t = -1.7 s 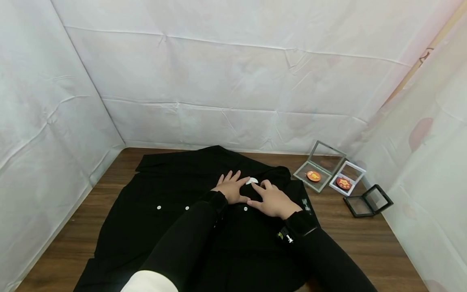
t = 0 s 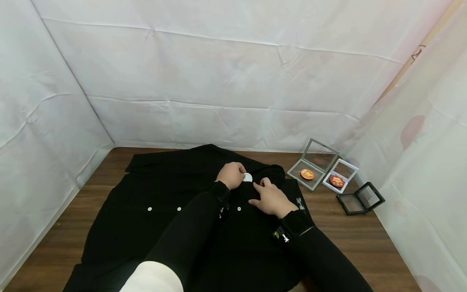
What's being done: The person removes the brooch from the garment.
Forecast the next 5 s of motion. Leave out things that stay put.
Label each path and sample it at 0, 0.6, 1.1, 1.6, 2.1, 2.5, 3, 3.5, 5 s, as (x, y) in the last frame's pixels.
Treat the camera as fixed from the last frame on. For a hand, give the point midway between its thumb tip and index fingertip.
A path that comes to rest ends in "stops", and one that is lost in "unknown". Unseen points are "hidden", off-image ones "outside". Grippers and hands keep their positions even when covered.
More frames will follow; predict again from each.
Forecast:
round purple brooch with white back: (247, 178) (238, 178) (236, 172) (227, 171) (221, 176) (225, 182) (230, 187) (230, 190) (234, 192)
left hand: (243, 176) (233, 176) (229, 170) (221, 173) (213, 180) (216, 187) (222, 191) (223, 193) (226, 199)
right hand: (250, 194) (251, 194) (251, 193) (249, 180) (239, 179) (234, 187) (238, 192) (236, 194) (234, 195)

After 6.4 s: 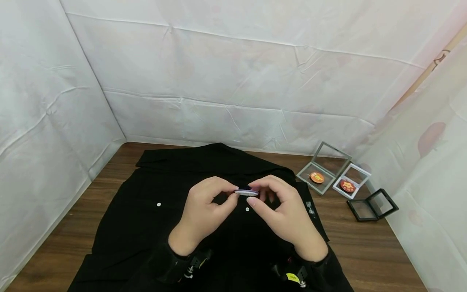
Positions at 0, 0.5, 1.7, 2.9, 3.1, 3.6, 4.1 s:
round purple brooch with white back: (247, 192) (255, 202) (254, 208) (322, 197) (340, 195) (359, 202) hidden
left hand: (237, 194) (245, 199) (245, 204) (199, 198) (194, 200) (192, 203) unknown
right hand: (248, 195) (249, 201) (245, 210) (319, 202) (339, 199) (362, 207) unknown

